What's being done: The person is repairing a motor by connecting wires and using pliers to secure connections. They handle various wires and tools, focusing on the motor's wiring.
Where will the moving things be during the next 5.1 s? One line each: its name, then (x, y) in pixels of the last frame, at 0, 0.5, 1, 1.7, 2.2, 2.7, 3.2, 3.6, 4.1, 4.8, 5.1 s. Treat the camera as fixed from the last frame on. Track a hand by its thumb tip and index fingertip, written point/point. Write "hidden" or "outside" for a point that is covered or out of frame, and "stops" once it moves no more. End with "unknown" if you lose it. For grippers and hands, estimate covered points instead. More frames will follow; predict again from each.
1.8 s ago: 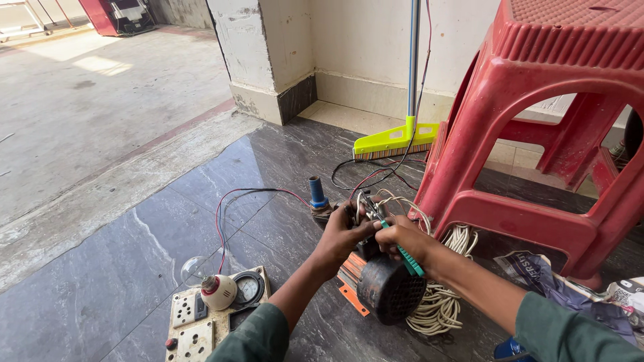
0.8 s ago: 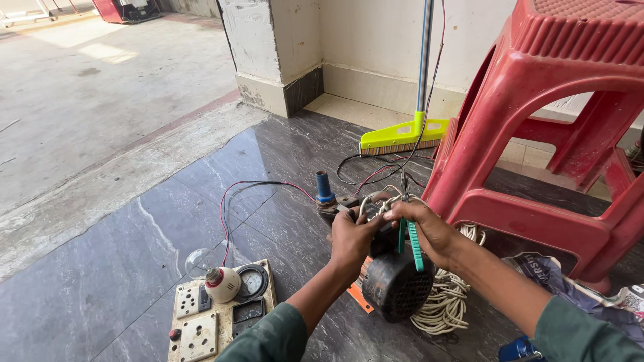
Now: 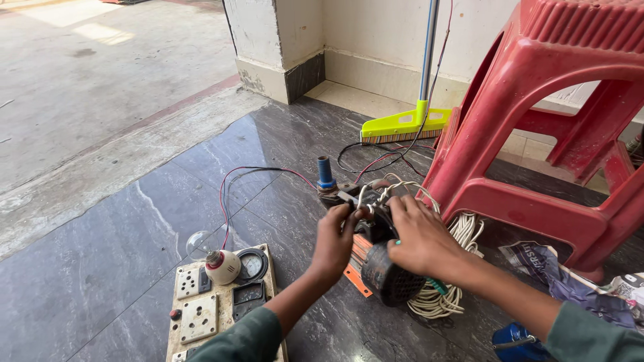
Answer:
green-handled wire stripper pliers: (428, 277) (437, 191) (463, 213) (422, 254) (421, 260) (407, 227) (404, 226) (426, 246) (423, 249) (408, 241) (407, 240)
white twisted electrical cord: (378, 195) (382, 187) (393, 187) (391, 193) (392, 194) (391, 194) (391, 193) (399, 196) stops
left hand: (361, 213)/(363, 214) (371, 214)/(372, 203) (382, 213)/(379, 207) (396, 225)/(382, 226) (388, 217)/(383, 224) (392, 220)/(382, 229) (393, 220)/(383, 229) (405, 247)/(379, 217) (445, 275)/(430, 249) (438, 311)/(424, 273) (440, 314)/(443, 295)
right hand: (394, 244)/(396, 205) (402, 230)/(403, 201) (407, 232)/(412, 200) (404, 249)/(405, 250) (396, 249)/(405, 233) (414, 239)/(401, 233) (394, 239)/(400, 223) (398, 229)/(409, 218) (393, 223)/(407, 220) (381, 259)/(394, 243) (391, 257)/(400, 248)

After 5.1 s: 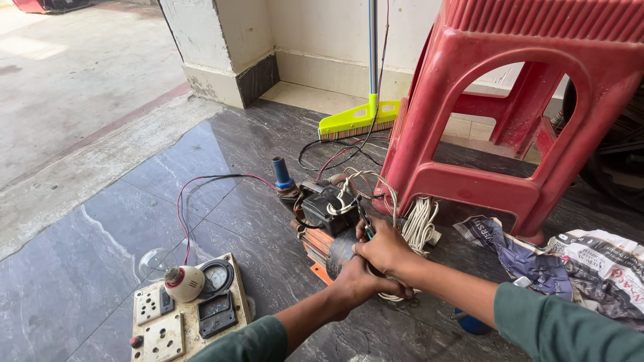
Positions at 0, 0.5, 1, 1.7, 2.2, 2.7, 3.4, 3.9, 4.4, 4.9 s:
green-handled wire stripper pliers: (367, 228) (368, 226) (370, 226) (374, 228) (370, 221) (353, 223) (391, 199) (401, 188) (377, 210) (375, 213)
left hand: (402, 295)/(405, 277) (406, 291)/(400, 268) (415, 288)/(409, 263) (394, 240)/(388, 237) (378, 224)/(379, 238) (350, 242)/(343, 242) (371, 222)/(346, 216) (339, 216)/(330, 210) (349, 205)/(347, 204) (350, 209)/(349, 209)
right hand: (355, 247)/(363, 238) (353, 248)/(365, 238) (357, 246)/(369, 235) (368, 204)/(373, 214) (371, 197)/(379, 222) (374, 205)/(389, 220) (396, 237)/(363, 193) (396, 201)/(382, 173) (391, 233)/(380, 201) (383, 229)/(377, 215)

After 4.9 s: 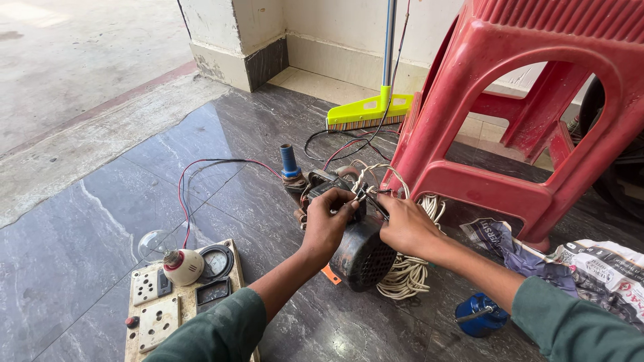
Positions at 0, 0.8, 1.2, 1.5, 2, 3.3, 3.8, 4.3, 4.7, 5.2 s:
green-handled wire stripper pliers: (380, 208) (385, 195) (383, 195) (412, 194) (423, 212) (412, 207) (410, 202) (378, 210) (389, 225) (381, 211)
left hand: (356, 203)/(355, 203) (353, 205)/(357, 202) (349, 200)/(354, 199) (349, 201)/(353, 199) (349, 204)/(354, 202) (354, 183)/(352, 193) (335, 174)/(334, 190) (319, 211)/(307, 202) (409, 266)/(390, 242) (415, 263)/(411, 246)
right hand: (387, 225)/(382, 211) (395, 235)/(385, 196) (390, 231)/(388, 193) (389, 229)/(387, 194) (391, 229)/(386, 201) (381, 235)/(374, 199) (382, 234)/(372, 194) (387, 224)/(378, 205) (365, 222)/(383, 198) (362, 222)/(382, 197)

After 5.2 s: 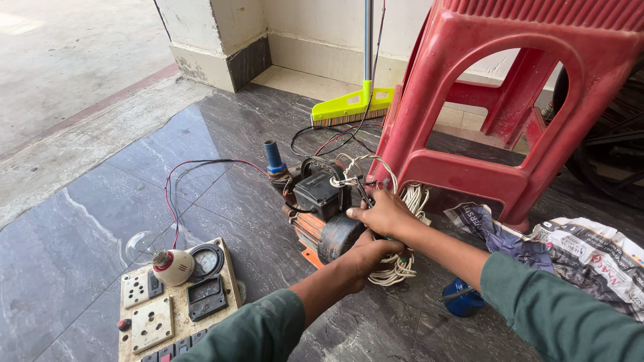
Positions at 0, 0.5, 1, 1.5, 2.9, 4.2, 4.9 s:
green-handled wire stripper pliers: (367, 201) (368, 205) (370, 202) (366, 197) (373, 200) (414, 261) (414, 261)
left hand: (401, 249)/(397, 234) (395, 228)/(388, 223) (393, 231)/(381, 228) (390, 241)/(383, 247) (362, 208)/(337, 194) (330, 183)/(338, 204) (329, 184)/(339, 198)
right hand: (349, 213)/(368, 188) (346, 227)/(365, 212) (352, 222)/(366, 206) (348, 221)/(366, 216) (368, 224)/(361, 210) (407, 197)/(413, 184) (346, 185)/(342, 190)

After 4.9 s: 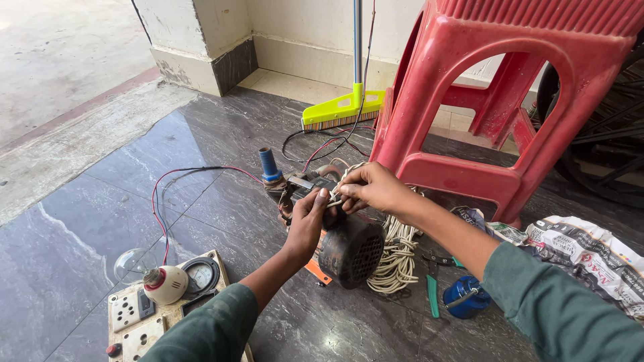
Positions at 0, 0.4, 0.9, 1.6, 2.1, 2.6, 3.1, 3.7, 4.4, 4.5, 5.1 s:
white twisted electrical cord: (344, 178) (343, 180) (340, 185) (326, 193) (329, 189) (335, 182) stops
black motor lead wire: hidden hidden (290, 217) (303, 219) (305, 216) (320, 215) (322, 217) (324, 215) (324, 218) (322, 216) (318, 211)
left hand: (325, 190)/(335, 204) (328, 198)/(331, 203) (272, 200)/(280, 202) (305, 212)/(307, 209) (308, 213)/(310, 212) (323, 212)/(324, 212) (310, 212)/(307, 209) (315, 209)/(312, 209) (330, 221)/(323, 212) (324, 218)/(319, 213) (318, 214)/(315, 211)
right hand: (342, 191)/(338, 195) (356, 181)/(350, 184) (349, 195)/(349, 195) (332, 192)/(337, 194) (331, 195)/(330, 199) (347, 185)/(345, 187) (334, 218)/(328, 215) (333, 213)/(328, 211) (331, 215)/(326, 216) (329, 214)/(324, 216) (327, 213)/(323, 210)

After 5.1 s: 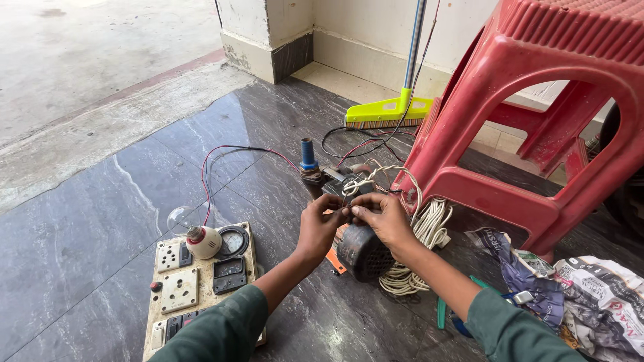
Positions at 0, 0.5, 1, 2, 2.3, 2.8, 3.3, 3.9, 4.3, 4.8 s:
right hand: (355, 209)/(352, 207) (355, 208)/(352, 205) (354, 209)/(350, 207) (354, 206)/(350, 206) (350, 202)/(344, 202) (348, 208)/(343, 208) (348, 209)/(343, 202) (337, 215)/(333, 209) (338, 214)/(337, 212) (350, 204)/(345, 208)

